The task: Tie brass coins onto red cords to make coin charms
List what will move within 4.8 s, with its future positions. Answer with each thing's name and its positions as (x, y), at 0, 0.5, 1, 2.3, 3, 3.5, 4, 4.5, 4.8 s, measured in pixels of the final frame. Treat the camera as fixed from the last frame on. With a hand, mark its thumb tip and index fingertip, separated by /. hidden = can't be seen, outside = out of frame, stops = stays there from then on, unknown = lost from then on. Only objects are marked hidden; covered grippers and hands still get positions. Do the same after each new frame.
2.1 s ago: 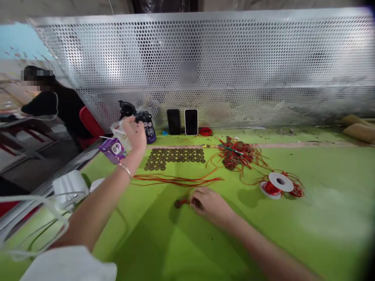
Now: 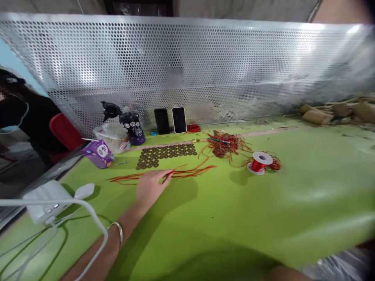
brass coin charm with red cord: (166, 178) (171, 179) (177, 180) (177, 181) (171, 181) (173, 181) (172, 182) (175, 186) (175, 186)
left hand: (170, 175)/(173, 173) (169, 179)/(176, 175) (168, 180)/(176, 176) (180, 184)/(180, 191) (174, 178)/(174, 183) (176, 182)/(174, 182) (174, 185)/(175, 182) (175, 187)/(179, 186) (175, 188)/(179, 187)

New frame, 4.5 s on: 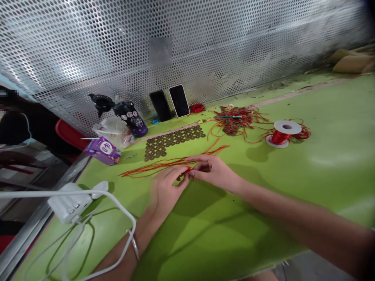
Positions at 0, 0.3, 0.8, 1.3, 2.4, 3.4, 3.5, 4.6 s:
brass coin charm with red cord: (186, 172) (186, 172) (187, 172) (176, 166) (191, 175) (178, 166) (178, 165) (186, 169)
left hand: (186, 173)/(191, 171) (187, 174)/(191, 172) (192, 175)/(191, 176) (181, 164)/(179, 165) (196, 178)/(195, 183) (180, 162)/(180, 165) (180, 161)/(179, 166) (191, 171)/(190, 166)
right hand: (189, 175)/(185, 164) (190, 169)/(191, 167) (194, 159)/(192, 155) (192, 175)/(195, 179) (189, 167)/(195, 171) (196, 168)/(207, 178) (197, 168)/(207, 178) (193, 166)/(196, 167)

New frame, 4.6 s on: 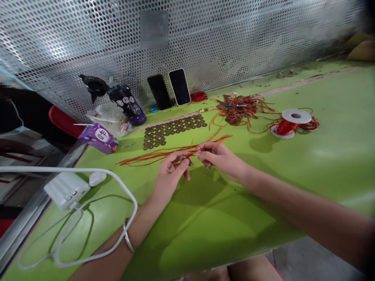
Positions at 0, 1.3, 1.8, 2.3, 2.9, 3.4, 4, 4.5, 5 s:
brass coin charm with red cord: (186, 158) (185, 159) (187, 158) (186, 167) (187, 157) (184, 154) stops
left hand: (191, 160)/(190, 155) (191, 160)/(189, 158) (188, 158)/(189, 158) (192, 162)/(194, 167) (190, 159)/(189, 162) (187, 157)/(187, 154) stops
right hand: (194, 155)/(196, 156) (192, 158)/(194, 162) (193, 159)/(191, 158) (195, 162)/(186, 164) (194, 158)/(190, 161) (190, 164)/(192, 171) (195, 150)/(194, 156) (193, 159)/(191, 163) (193, 159)/(191, 161)

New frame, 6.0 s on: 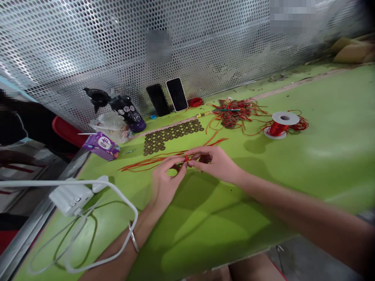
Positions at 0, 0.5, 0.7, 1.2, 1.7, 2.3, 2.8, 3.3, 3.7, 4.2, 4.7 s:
brass coin charm with red cord: (185, 160) (185, 162) (187, 163) (190, 166) (180, 160) (180, 160) (180, 161) (187, 166) (189, 168) (186, 162) (188, 162)
left hand: (186, 164)/(189, 161) (187, 164)/(190, 161) (189, 166)/(192, 164) (193, 169)/(194, 169) (184, 162)/(181, 161) (184, 161)/(182, 160) (184, 161)/(182, 161) (193, 165)/(190, 170) (194, 167)/(191, 172) (189, 162)/(188, 166) (191, 164)/(188, 162)
right hand: (189, 164)/(184, 157) (189, 162)/(190, 161) (192, 156)/(193, 156) (192, 156)/(194, 156) (191, 170)/(187, 164) (195, 169)/(193, 168) (199, 170)/(200, 169) (189, 158)/(189, 162) (192, 155)/(194, 159) (191, 164)/(189, 165) (194, 163)/(198, 167)

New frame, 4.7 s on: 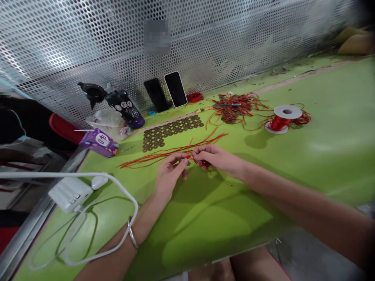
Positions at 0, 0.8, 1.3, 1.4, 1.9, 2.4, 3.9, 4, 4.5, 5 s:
right hand: (194, 159)/(198, 162) (188, 153)/(194, 155) (189, 160)/(189, 162) (189, 161)/(191, 163) (190, 159)/(191, 161) (191, 157)/(191, 160) (190, 152)/(193, 165) (190, 154)/(194, 164) (190, 156)/(192, 161) (191, 161)/(193, 166)

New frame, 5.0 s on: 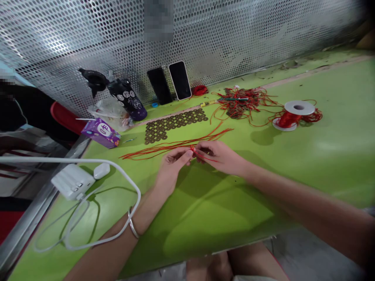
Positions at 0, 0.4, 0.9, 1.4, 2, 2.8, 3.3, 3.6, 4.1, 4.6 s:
brass coin charm with red cord: (192, 150) (186, 145) (183, 146) (184, 147) (186, 149) (190, 152) (190, 155) (184, 149) (184, 152) (191, 156)
left hand: (195, 153)/(192, 152) (188, 148)/(185, 148) (185, 148)/(183, 148) (188, 150)/(185, 150) (187, 153)/(188, 151) (193, 157)/(196, 155) (193, 158)/(193, 157) (188, 152)/(185, 151) (190, 152)/(187, 152) (199, 159)/(195, 159)
right hand: (194, 154)/(196, 160) (190, 161)/(191, 166) (193, 158)/(187, 158) (194, 158)/(188, 156) (196, 157)/(191, 158) (194, 155)/(197, 153) (196, 144)/(198, 142) (191, 153)/(193, 158) (195, 149)/(195, 155) (192, 153)/(195, 157)

